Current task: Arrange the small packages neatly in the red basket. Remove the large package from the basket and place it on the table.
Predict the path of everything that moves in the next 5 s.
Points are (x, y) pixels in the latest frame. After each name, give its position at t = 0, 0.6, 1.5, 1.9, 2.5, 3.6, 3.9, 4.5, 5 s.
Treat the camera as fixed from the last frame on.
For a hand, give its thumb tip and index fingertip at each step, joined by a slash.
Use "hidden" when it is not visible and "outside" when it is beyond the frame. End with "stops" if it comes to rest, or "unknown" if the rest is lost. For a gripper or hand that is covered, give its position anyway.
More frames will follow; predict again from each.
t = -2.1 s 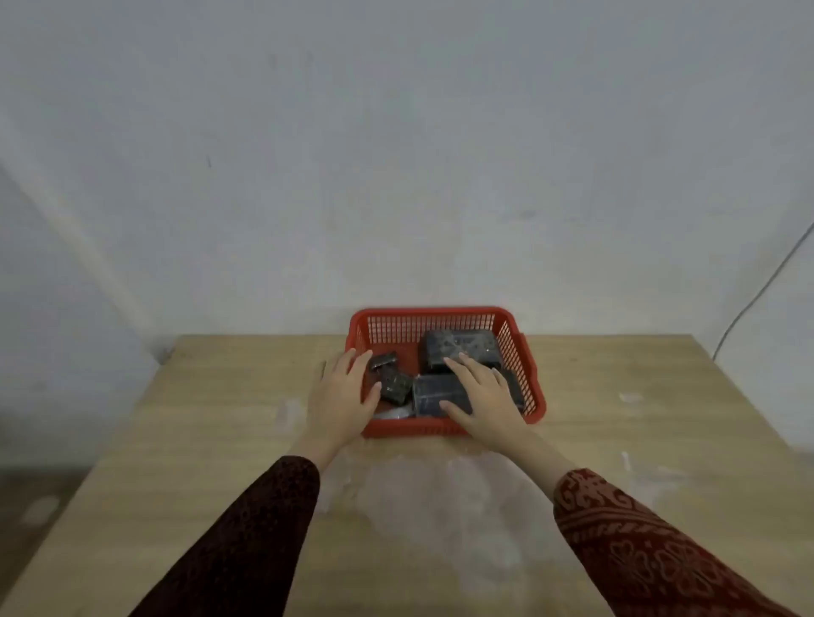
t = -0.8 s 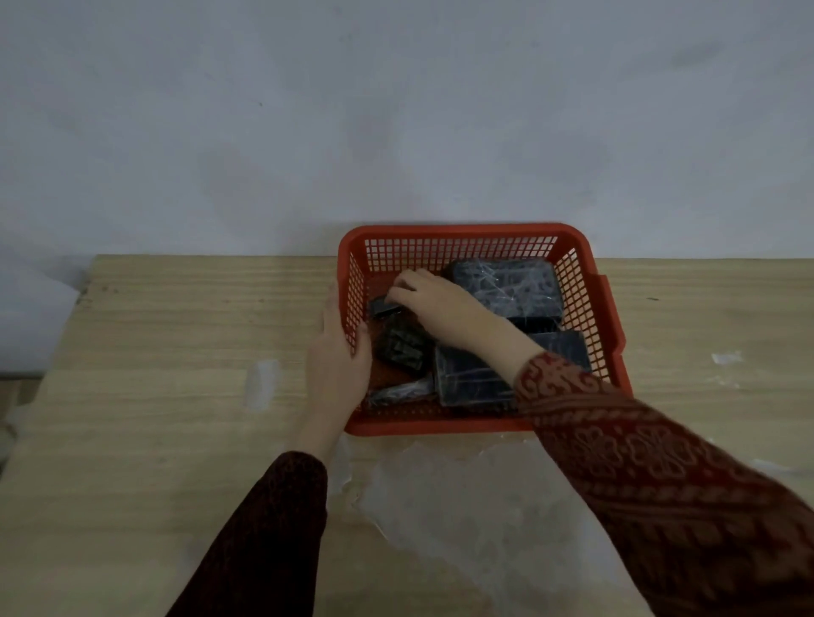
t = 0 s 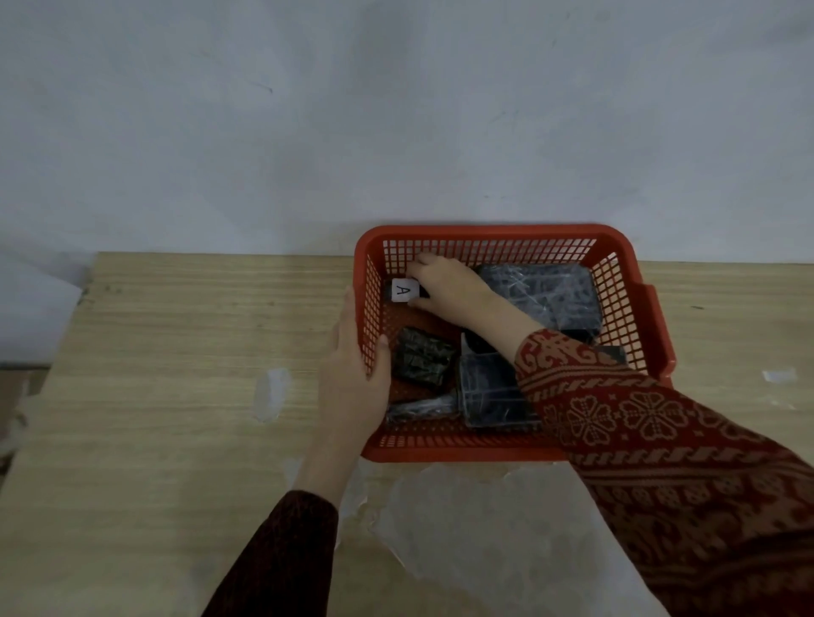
small squarish black package: (424, 357) (406, 356) (424, 320) (420, 316) (409, 315) stops
short black roll package: (422, 408) (422, 408) (422, 408) (422, 408) (422, 408) (412, 402) (409, 352) (407, 349) (413, 347)
large long flat black package: (505, 387) (505, 387) (505, 387) (505, 387) (505, 387) (505, 387) (505, 387) (505, 387) (547, 393)
left hand: (380, 333)/(346, 285) (379, 334)/(345, 286) (380, 334)/(348, 285) (378, 334)/(346, 286) (375, 341)/(345, 288) (359, 325)/(350, 290) (357, 324)/(349, 289) (356, 324)/(347, 287) (377, 340)/(382, 314)
right hand: (413, 298)/(413, 276) (399, 374)/(396, 321) (426, 346)/(418, 287) (410, 319)/(396, 275) (394, 325)/(381, 289) (424, 410)/(413, 388) (414, 349)/(417, 331) (425, 343)/(418, 330) (507, 419)/(496, 352)

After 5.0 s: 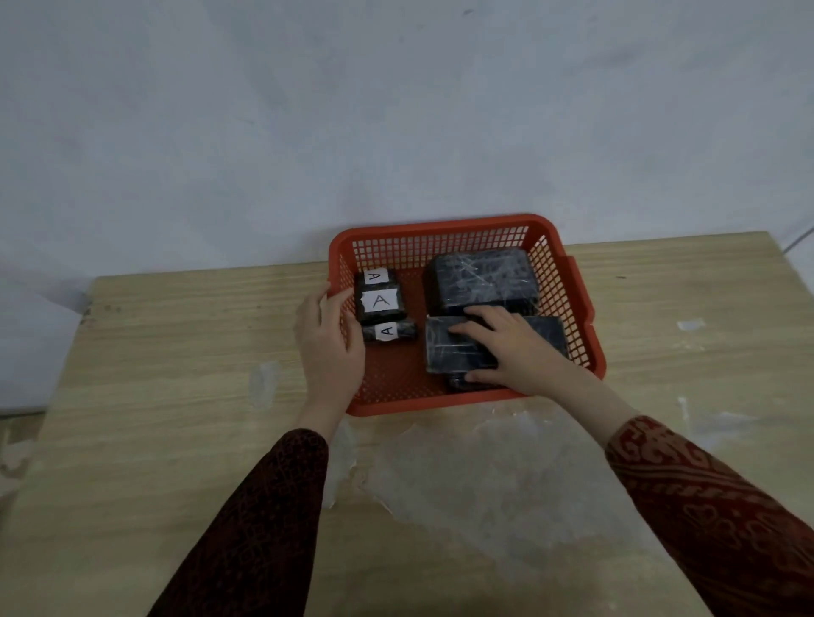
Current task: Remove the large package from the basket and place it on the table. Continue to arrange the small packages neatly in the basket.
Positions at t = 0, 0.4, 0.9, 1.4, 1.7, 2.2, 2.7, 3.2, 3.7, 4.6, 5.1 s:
small rectangular black package: hidden (473, 352) (473, 352) (468, 352) (451, 341) (399, 353) (401, 346) (391, 356) stops
long thin black package: (468, 382) (468, 382) (468, 382) (468, 382) (468, 382) (468, 382) (468, 382) (468, 382) (496, 366) (426, 386) (447, 386)
large long flat black package: (493, 343) (534, 331) (664, 449) (641, 418) stops
left hand: (352, 316)/(355, 296) (445, 394)/(448, 383) (446, 403)/(444, 400) (442, 400)/(441, 395) (437, 402)/(437, 389) (365, 372)/(364, 349) (360, 372)/(365, 353) (362, 372)/(367, 358) (362, 372)/(370, 358) (364, 373)/(369, 362) (376, 365)/(366, 353)
right hand: (469, 376)/(454, 322) (510, 354)/(514, 288) (615, 451)/(663, 434) (491, 356)/(476, 342) (461, 353)/(446, 326) (403, 366)/(401, 335) (396, 356)/(413, 325) (390, 361)/(427, 359) (501, 374)/(495, 359) (428, 389)/(423, 374) (452, 345)/(448, 333)

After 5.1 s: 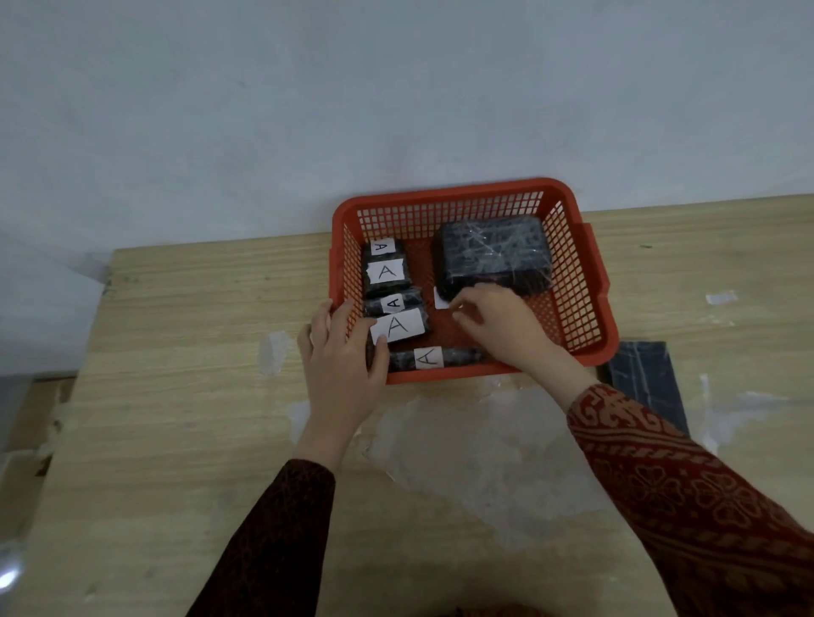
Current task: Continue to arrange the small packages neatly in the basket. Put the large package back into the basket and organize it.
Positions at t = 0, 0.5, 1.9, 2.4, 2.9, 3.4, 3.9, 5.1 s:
large long flat black package: (649, 387) (649, 387) (649, 387) (695, 449) (810, 476) (559, 307) (510, 310) (511, 315)
left hand: (377, 336)/(367, 324) (455, 279)/(438, 260) (469, 280)/(475, 237) (660, 414)/(700, 372) (740, 414)/(740, 326) (504, 295)/(480, 262) (449, 301)/(442, 280) (468, 332)/(444, 317)
right hand: (457, 317)/(453, 305) (516, 286)/(561, 223) (535, 303)/(547, 259) (621, 493)/(671, 454) outside/(804, 473) (607, 313)/(638, 277) (553, 326)/(591, 270) (507, 339)/(529, 330)

